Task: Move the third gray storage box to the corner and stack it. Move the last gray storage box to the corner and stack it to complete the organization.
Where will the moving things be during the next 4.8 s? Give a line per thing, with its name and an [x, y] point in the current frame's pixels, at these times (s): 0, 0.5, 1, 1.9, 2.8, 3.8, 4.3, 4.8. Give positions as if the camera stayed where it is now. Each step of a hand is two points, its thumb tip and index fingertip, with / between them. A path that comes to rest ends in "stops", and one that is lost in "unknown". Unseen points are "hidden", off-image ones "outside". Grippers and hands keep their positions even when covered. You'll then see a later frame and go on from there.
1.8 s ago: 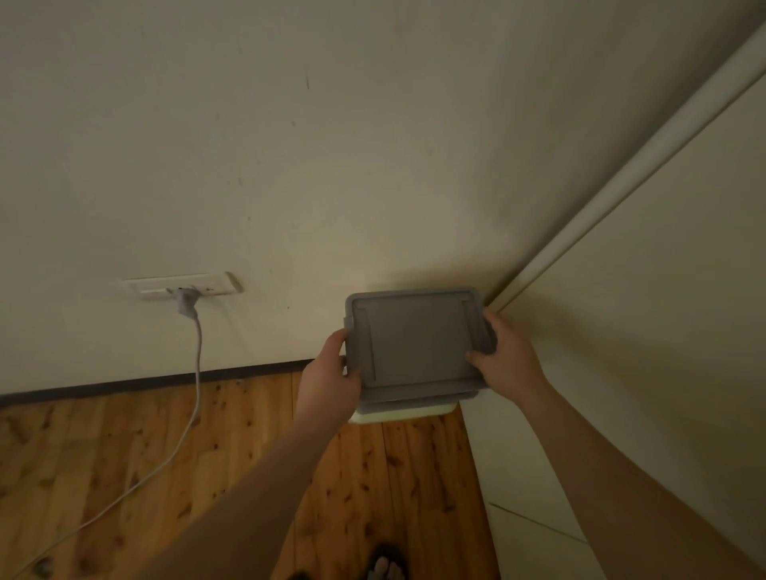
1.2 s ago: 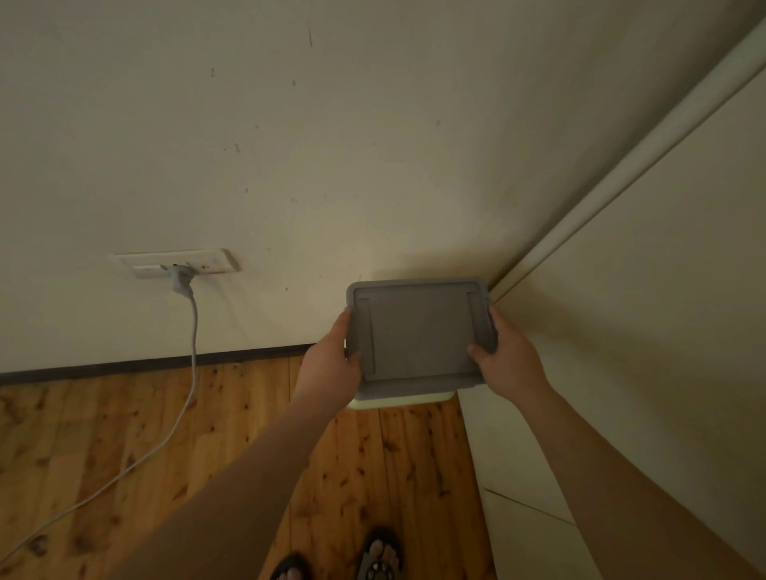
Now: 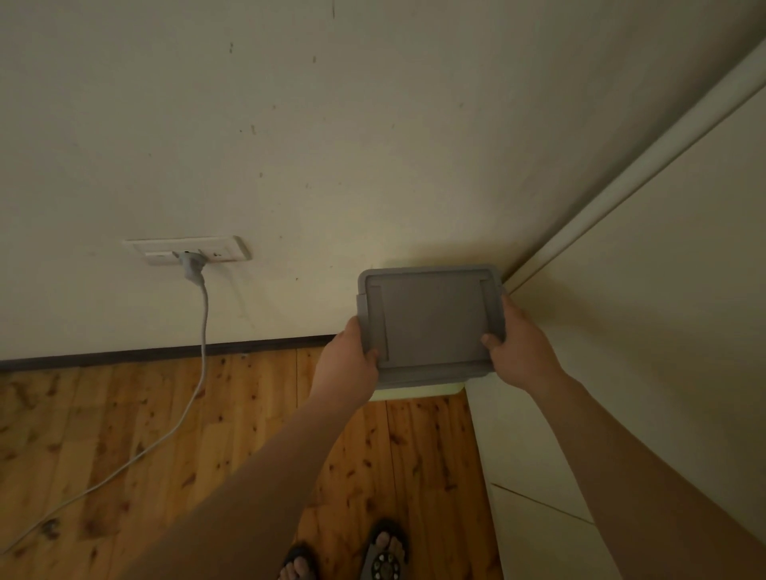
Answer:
left hand: [373, 346]/[364, 323] [370, 336]/[362, 317] [369, 343]/[362, 323] [366, 348]/[358, 330] [370, 336]/[357, 313] [270, 278]/[236, 206] unknown
right hand: [483, 331]/[505, 289] [480, 323]/[501, 284] [478, 332]/[501, 290] [478, 336]/[501, 293] [484, 333]/[503, 301] [648, 289]/[684, 225] unknown

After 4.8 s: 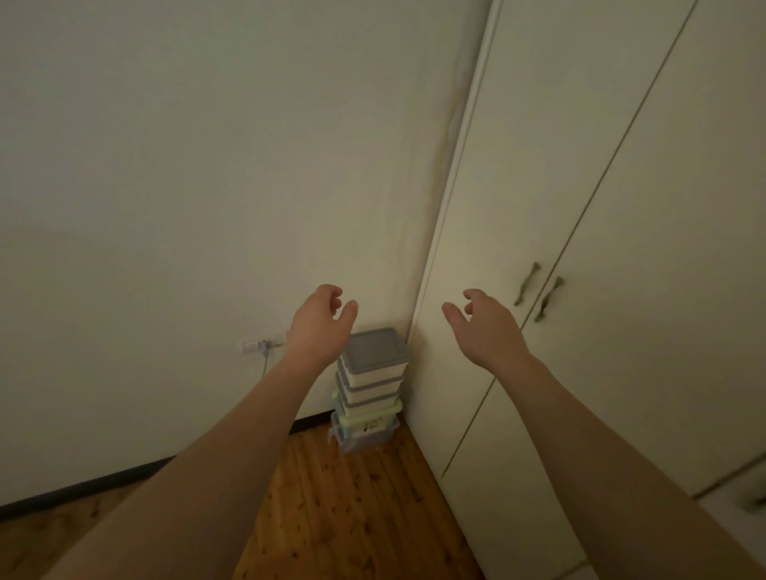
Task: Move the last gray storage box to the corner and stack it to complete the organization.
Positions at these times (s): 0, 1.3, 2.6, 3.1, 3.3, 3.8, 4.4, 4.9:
left hand: [353, 298]/[339, 288] outside unknown

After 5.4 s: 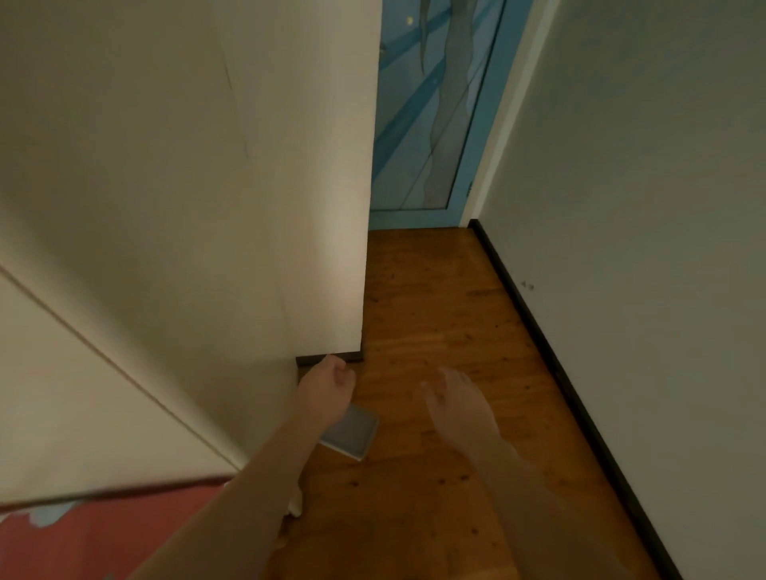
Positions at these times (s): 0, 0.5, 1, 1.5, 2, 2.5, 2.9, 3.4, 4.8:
white storage box with gray lid: [348, 431] [348, 431] [348, 431] [348, 431] [346, 429] [352, 423] [367, 397] [384, 348] [477, 436]
left hand: [350, 368]/[347, 369] [341, 364]/[339, 365] [336, 384]/[331, 379] [332, 402]/[322, 397] [329, 412]/[319, 406] [338, 412]/[325, 395] [353, 388]/[337, 377] [365, 332]/[348, 328] [428, 480]/[361, 442]
right hand: [425, 378]/[442, 361] [395, 368]/[404, 358] [376, 397]/[381, 396] [368, 420]/[376, 415] [363, 428]/[378, 418] [369, 425]/[384, 410] [386, 396]/[402, 383] [414, 338]/[434, 326] [594, 410]/[593, 363]

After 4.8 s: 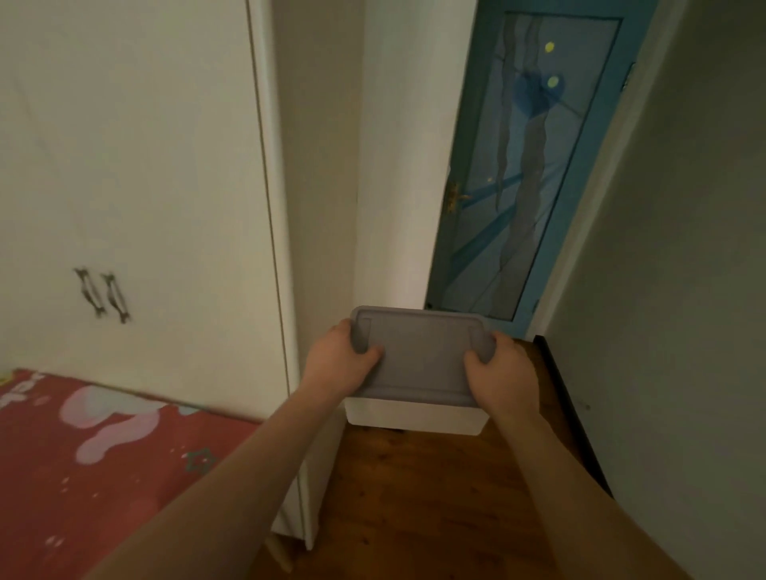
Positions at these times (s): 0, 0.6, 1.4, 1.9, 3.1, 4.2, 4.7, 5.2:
white storage box with gray lid: [420, 364] [148, 458] hidden outside outside outside outside outside
left hand: [381, 341]/[361, 328] [106, 430]/[86, 403] unknown
right hand: [471, 348]/[486, 337] [264, 390]/[284, 363] outside outside outside outside outside outside

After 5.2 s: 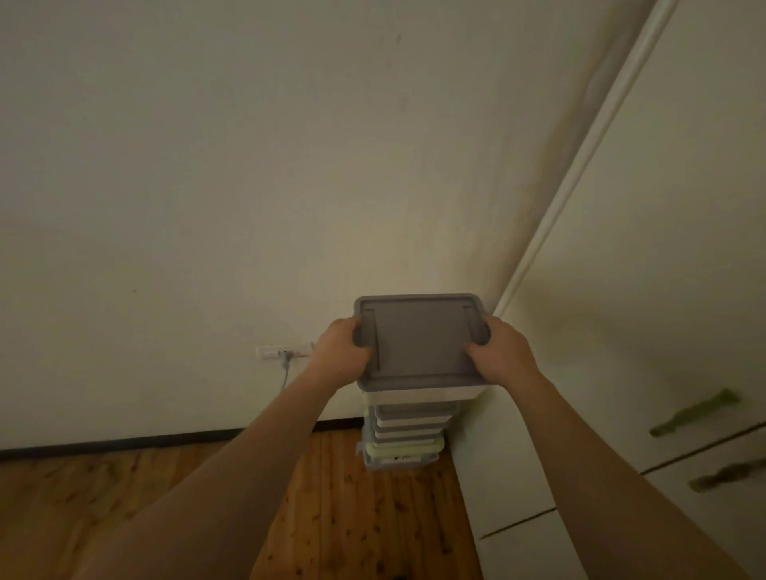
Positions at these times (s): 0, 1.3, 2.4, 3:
white storage box with gray lid: [421, 343] [419, 366] stops
left hand: [364, 346]/[366, 323] [386, 374]/[380, 352] [382, 380]/[376, 350] [386, 374]/[378, 356]
right hand: [469, 342]/[469, 323] [446, 370]/[454, 352] [446, 371]/[458, 348] [446, 364]/[455, 351]

